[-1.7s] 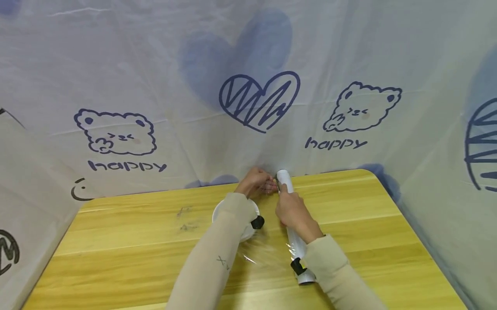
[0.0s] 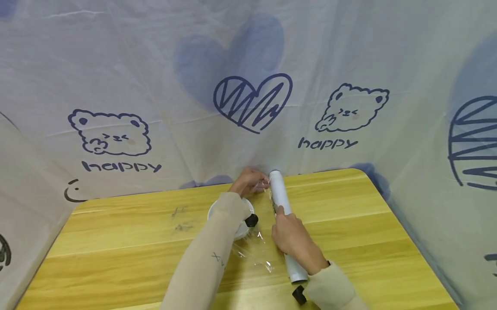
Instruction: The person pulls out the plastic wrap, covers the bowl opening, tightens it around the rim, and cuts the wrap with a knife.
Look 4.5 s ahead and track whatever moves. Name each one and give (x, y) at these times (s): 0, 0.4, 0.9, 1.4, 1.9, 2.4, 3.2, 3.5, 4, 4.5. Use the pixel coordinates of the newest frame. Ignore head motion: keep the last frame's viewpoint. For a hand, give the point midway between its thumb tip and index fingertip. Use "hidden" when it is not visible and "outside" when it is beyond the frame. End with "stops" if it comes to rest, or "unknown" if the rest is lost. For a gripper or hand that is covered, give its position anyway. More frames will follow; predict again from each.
utility knife: (274, 208) (276, 216) (278, 226) (279, 238) (282, 252) (285, 268) (302, 285) (319, 229) (322, 206) (334, 212)
clear plastic wrap sheet: (255, 239) (254, 238) (254, 237) (254, 236) (254, 236) (254, 236) (254, 235) (242, 225) stops
left hand: (265, 179) (266, 180) (266, 180) (265, 180) (266, 180) (266, 181) (260, 182) (259, 175) (223, 198) (220, 216)
right hand: (275, 215) (277, 219) (278, 230) (280, 241) (284, 258) (288, 276) (298, 285) (318, 231) (315, 204) (323, 192)

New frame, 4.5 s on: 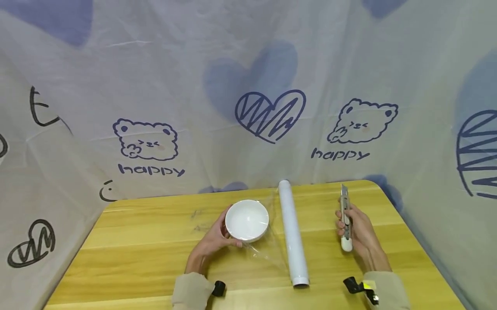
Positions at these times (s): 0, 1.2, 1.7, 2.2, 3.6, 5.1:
right hand: (335, 201) (343, 209) (332, 205) (261, 254) (272, 255) (256, 253)

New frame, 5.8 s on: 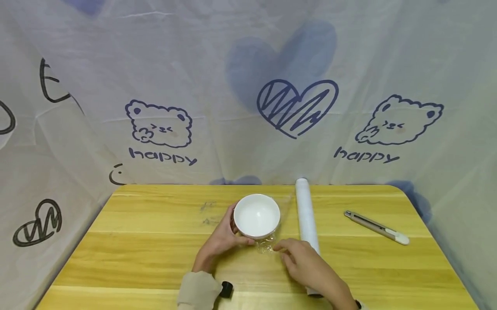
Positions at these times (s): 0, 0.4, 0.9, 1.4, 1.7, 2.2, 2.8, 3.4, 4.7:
roll of plastic wrap: (309, 234) (318, 235) (331, 235) (345, 237) stops
right hand: (273, 247) (285, 229) (279, 225) (283, 224) (284, 227) (274, 239) (268, 240) (268, 237) (288, 222)

